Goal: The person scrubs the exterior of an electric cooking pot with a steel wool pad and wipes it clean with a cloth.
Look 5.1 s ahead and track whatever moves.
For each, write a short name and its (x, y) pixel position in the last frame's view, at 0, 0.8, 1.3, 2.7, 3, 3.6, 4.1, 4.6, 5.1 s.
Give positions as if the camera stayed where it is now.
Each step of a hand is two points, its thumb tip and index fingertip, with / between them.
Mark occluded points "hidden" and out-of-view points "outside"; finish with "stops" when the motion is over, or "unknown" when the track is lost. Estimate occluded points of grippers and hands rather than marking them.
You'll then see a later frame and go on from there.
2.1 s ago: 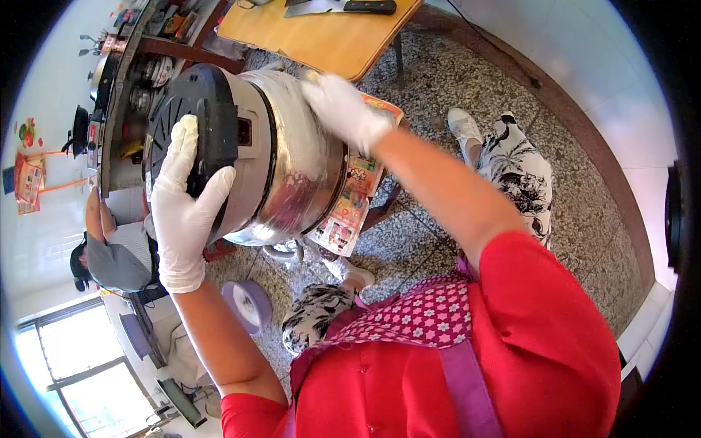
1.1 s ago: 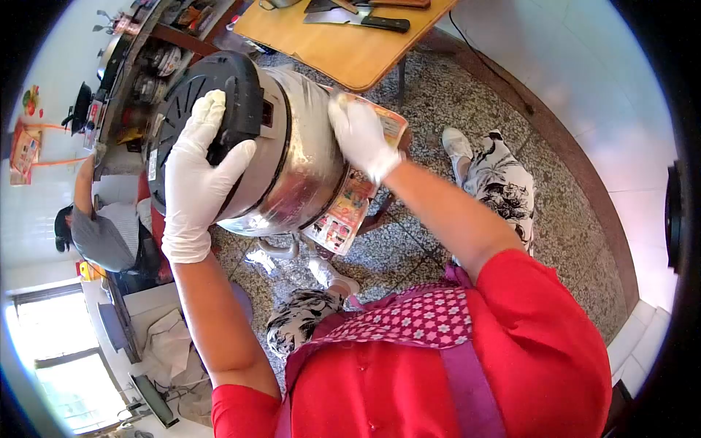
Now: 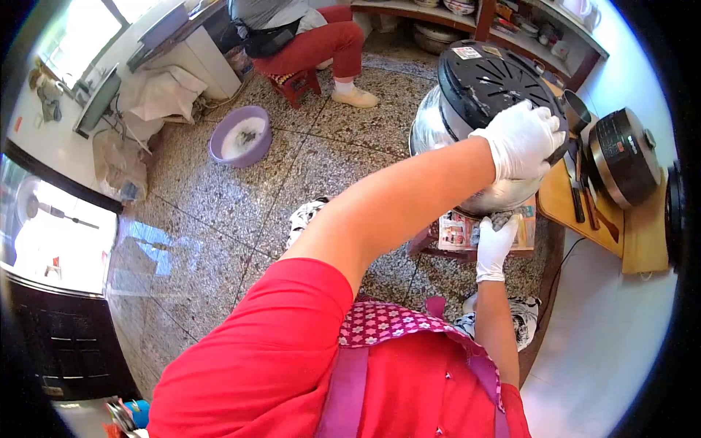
steel electric cooking pot with black base: (482, 123) (479, 129) (488, 137) (497, 147) stops
steel wool scrubbing pad: (501, 219) (504, 216) hidden hidden hidden (517, 228) stops
left hand: (545, 166)/(555, 137) (446, 230)/(449, 215) (409, 171)/(398, 152) (424, 203)/(424, 183) (428, 204)/(424, 184) stops
right hand: (488, 215)/(507, 209) (489, 215)/(503, 205) (493, 221)/(509, 214) (507, 233)/(522, 228) (503, 234)/(517, 223) (503, 231)/(529, 221) stops

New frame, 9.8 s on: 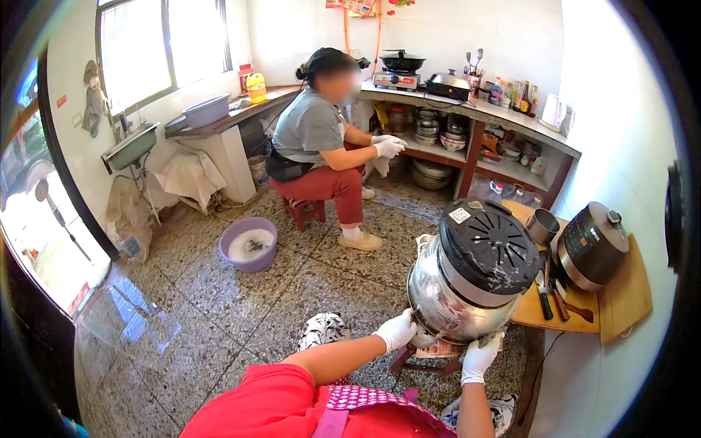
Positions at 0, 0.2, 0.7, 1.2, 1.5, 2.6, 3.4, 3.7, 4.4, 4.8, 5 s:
left hand: (414, 323)/(409, 309) (414, 323)/(409, 309) (413, 324)/(408, 309) (414, 323)/(409, 310) (414, 326)/(409, 314) (401, 333)/(395, 330) (401, 333)/(399, 326) (407, 329)/(401, 320) (403, 332)/(399, 326) stops

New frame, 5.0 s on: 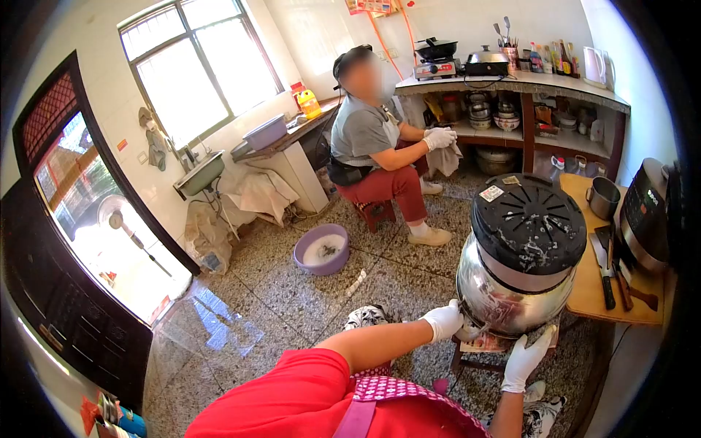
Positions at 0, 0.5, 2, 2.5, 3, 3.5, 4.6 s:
steel wool scrubbing pad: (538, 333) (539, 334) (540, 334) (542, 333) (545, 330) (568, 316) (557, 314)
left hand: (451, 324)/(449, 318) (455, 321)/(452, 314) (448, 328)/(447, 320) (453, 328)/(451, 312) (463, 318)/(455, 298) (473, 343)/(472, 333) (486, 342)/(477, 335)
right hand: (527, 338)/(553, 326) (528, 338)/(552, 327) (528, 338)/(552, 327) (532, 334)/(556, 324) (531, 333)/(555, 323) (557, 324)/(575, 311) (545, 333)/(566, 316)

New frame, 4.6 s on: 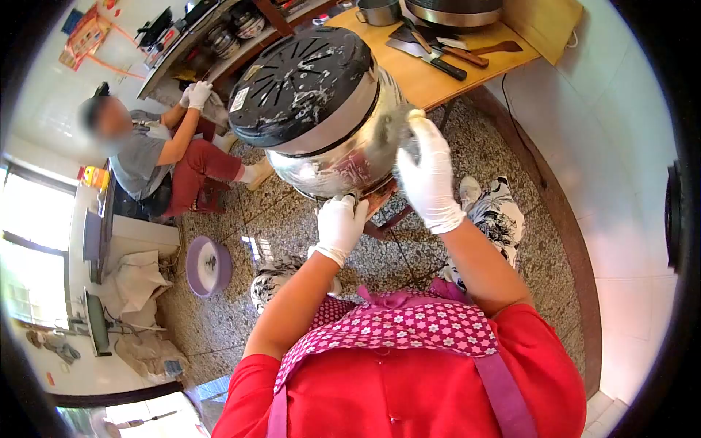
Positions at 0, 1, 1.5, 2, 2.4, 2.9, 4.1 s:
steel wool scrubbing pad: (396, 126) (394, 85) (393, 94) (385, 133) (393, 78) (380, 65) (403, 106)
right hand: (402, 151)/(407, 119) (401, 105)/(393, 91) (399, 112)/(390, 100) (380, 152)/(384, 130) (399, 87)/(398, 87) (388, 72)/(383, 70) (398, 121)/(397, 112)

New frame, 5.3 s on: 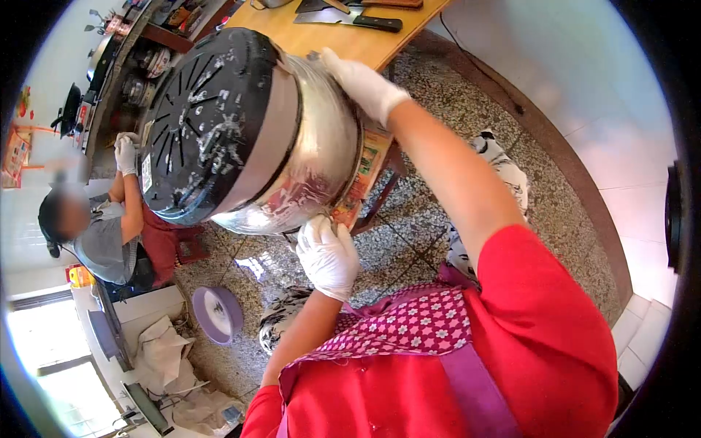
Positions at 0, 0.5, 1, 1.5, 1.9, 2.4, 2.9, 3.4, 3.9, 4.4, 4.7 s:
steel electric cooking pot with black base: (250, 134) (247, 136) (244, 135) (250, 132) (244, 137) (246, 136) (242, 135) (241, 135) (235, 140) (215, 135) (224, 137)
steel wool scrubbing pad: (318, 59) (321, 65) (315, 145) (334, 169) (296, 59) (269, 225) (219, 229) (264, 237) (265, 241) (203, 225) (270, 234)
left hand: (340, 228)/(328, 217) (341, 228)/(328, 216) (341, 226)/(324, 214) (342, 228)/(326, 214) (340, 226)/(325, 215) (347, 226)/(325, 209) (337, 222)/(327, 205) (340, 229)/(332, 217) (344, 240)/(337, 227) (332, 242)/(320, 224) (340, 235)/(331, 222)
right hand: (331, 68)/(312, 64) (319, 83)/(322, 67) (308, 196)/(306, 151) (321, 206)/(328, 160) (304, 82)/(304, 66) (295, 247)/(271, 237) (242, 241)/(225, 232) (289, 246)/(265, 238) (290, 245)/(265, 240) (236, 242)/(234, 231) (296, 244)/(267, 240)

